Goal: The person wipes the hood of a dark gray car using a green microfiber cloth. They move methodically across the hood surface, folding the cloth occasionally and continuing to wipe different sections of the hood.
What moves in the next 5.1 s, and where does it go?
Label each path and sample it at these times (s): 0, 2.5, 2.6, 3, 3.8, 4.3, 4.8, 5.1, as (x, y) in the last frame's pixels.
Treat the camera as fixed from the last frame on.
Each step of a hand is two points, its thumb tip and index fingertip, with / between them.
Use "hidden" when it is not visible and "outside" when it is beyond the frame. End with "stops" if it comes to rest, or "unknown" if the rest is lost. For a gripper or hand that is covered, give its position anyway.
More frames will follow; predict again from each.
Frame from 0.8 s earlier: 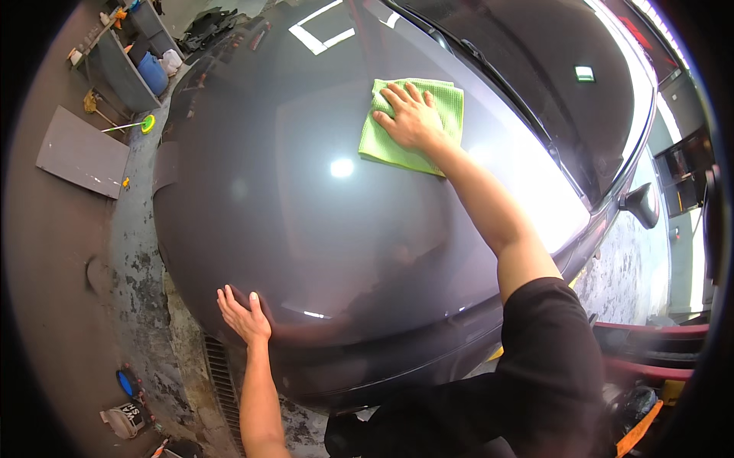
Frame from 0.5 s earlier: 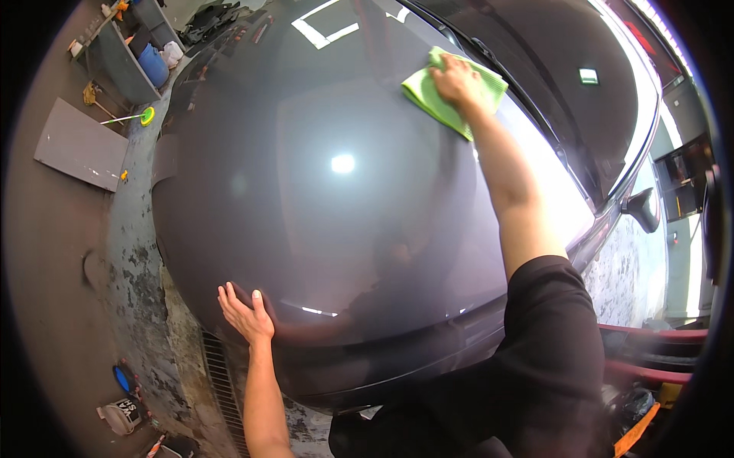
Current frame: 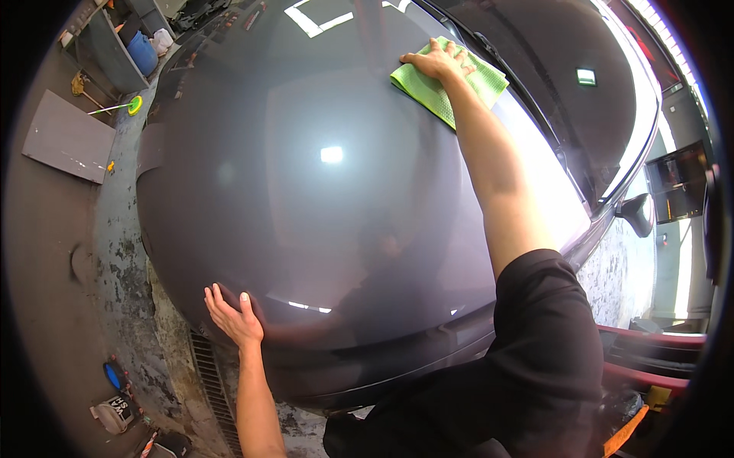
green microfiber cloth: (450, 82) hidden hidden (454, 82) (459, 114) (444, 189) (326, 335) (267, 302)

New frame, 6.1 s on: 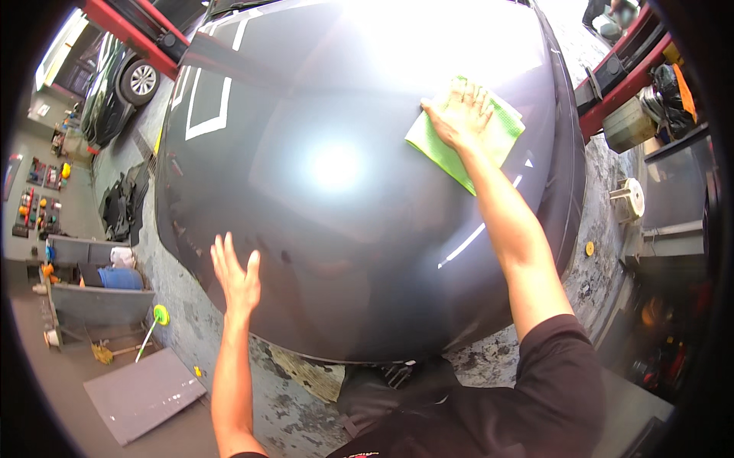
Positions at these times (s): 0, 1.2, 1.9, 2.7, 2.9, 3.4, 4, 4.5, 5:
green microfiber cloth: hidden (426, 44) (427, 42) (427, 43) (425, 42) (426, 41) (427, 42) (334, 60) (423, 47)
left hand: (255, 257)/(226, 236) (266, 117)/(253, 91) (266, 114)/(252, 89) unknown

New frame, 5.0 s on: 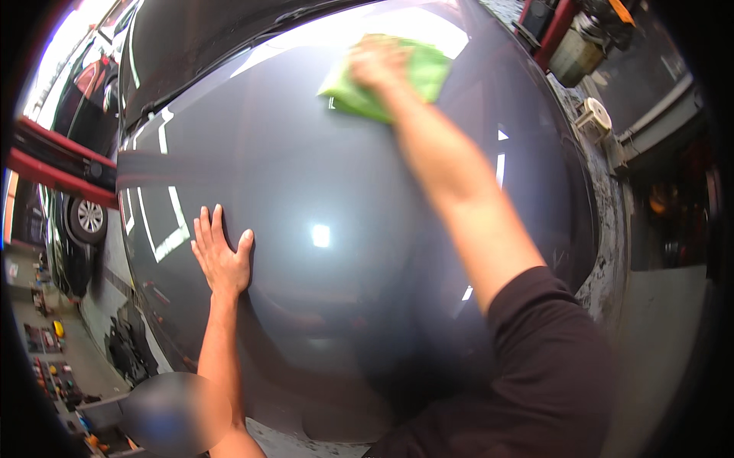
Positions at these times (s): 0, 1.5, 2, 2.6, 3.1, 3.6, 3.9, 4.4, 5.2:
green microfiber cloth: (385, 78) (494, 52) (174, 183) (298, 51) (233, 87) (450, 103) (442, 113) (291, 390) (406, 410)
left hand: (248, 232)/(215, 207) (254, 240)/(218, 211) (264, 238)/(228, 213) (260, 235)/(224, 208) (265, 234)/(226, 206) (257, 221)/(221, 195) (346, 415)/(279, 363) outside (421, 406)/(398, 376)
right hand: (354, 57)/(367, 38) (478, 40)/(495, 34) (153, 213)/(149, 186) (253, 56)/(270, 32) (204, 91)/(212, 70) (417, 87)/(423, 64) (403, 86)/(423, 68) (294, 419)/(265, 407) (405, 426)/(396, 412)

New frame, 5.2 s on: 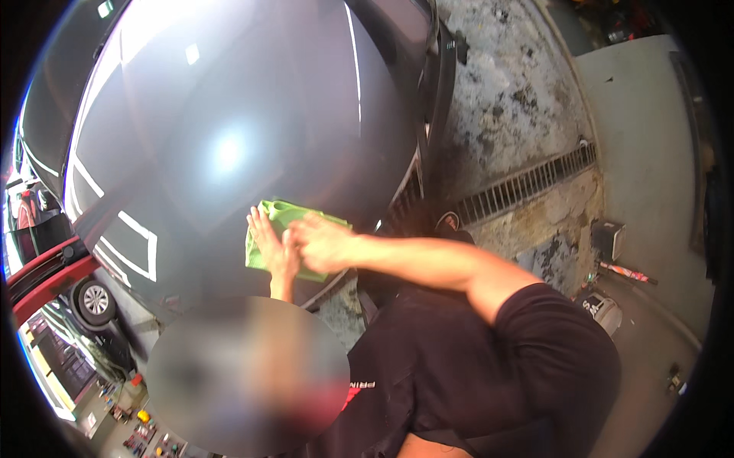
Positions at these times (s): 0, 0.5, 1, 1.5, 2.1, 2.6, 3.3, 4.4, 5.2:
green microfiber cloth: (294, 239) (247, 201) (346, 125) (273, 204) (202, 182) (396, 124) (409, 155) (417, 123) (423, 180)
left hand: (292, 225)/(259, 206) (232, 170)/(197, 191) (370, 105)/(346, 73) (266, 178)/(250, 174) (194, 147)/(174, 148) (356, 81)/(343, 52) (353, 68)/(339, 37) (351, 72)/(336, 41) (352, 74)/(336, 42)
right hand: (309, 259)/(298, 248) (510, 293)/(511, 295) (467, 222)/(464, 220) (478, 262)/(478, 262) (445, 231)/(446, 227) (401, 100)/(416, 95) (404, 138)/(416, 122) (410, 110)/(416, 96) (410, 172)/(415, 159)

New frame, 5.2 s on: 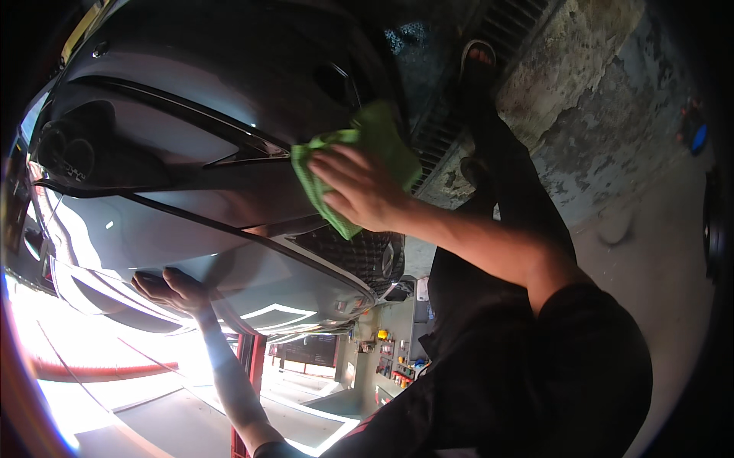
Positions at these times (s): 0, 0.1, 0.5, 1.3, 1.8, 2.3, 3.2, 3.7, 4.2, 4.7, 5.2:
green microfiber cloth: (357, 167) (362, 179) (306, 142) (302, 91) (342, 68) (345, 103) (371, 47) (400, 135) (406, 174) (407, 170) (404, 223)
left hand: (165, 270)/(135, 274) (165, 270)/(136, 273) (166, 270)/(135, 273) (163, 272)/(134, 274) (167, 274)/(131, 276) (173, 269)/(141, 273) (138, 295)/(121, 287) (149, 335)/(125, 352) (288, 337)/(266, 336) (282, 340)/(259, 341) (270, 325)/(247, 322)
right hand: (324, 194)/(311, 163) (336, 188)/(325, 163) (253, 146)/(251, 132) (264, 119)/(245, 75) (316, 58)/(321, 36) (319, 113)/(317, 84) (347, 41)/(347, 25) (389, 129)/(390, 112) (403, 183)/(398, 172) (398, 177)/(397, 167) (400, 217)/(396, 214)

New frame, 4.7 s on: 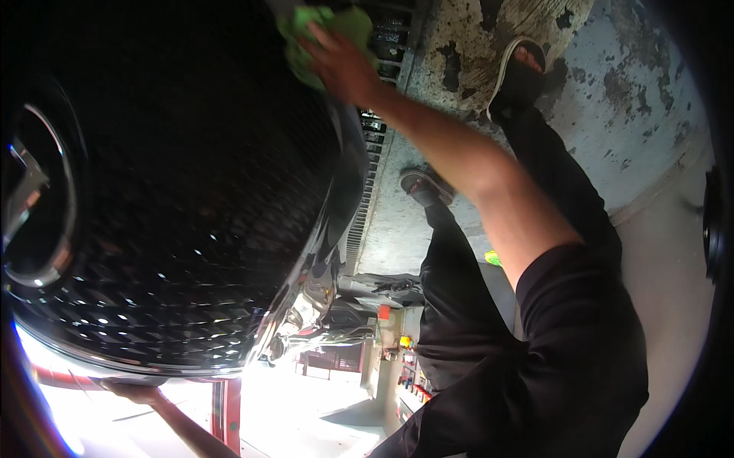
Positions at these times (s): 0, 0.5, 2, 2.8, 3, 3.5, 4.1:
green microfiber cloth: (328, 46) (369, 177) (361, 202) (356, 155) (349, 199) (361, 165) (357, 187)
left hand: (104, 381)/(92, 372) (77, 352)/(67, 340) (60, 359)/(50, 339) (54, 363)/(41, 342) (54, 364)/(42, 343) (57, 358)/(46, 340) (57, 361)/(49, 336)
right hand: (313, 67)/(300, 43) (354, 163)/(351, 160) (340, 202)/(350, 185) (350, 173)/(371, 159) (332, 222)/(326, 207) (360, 161)/(364, 148) (351, 193)/(356, 184)

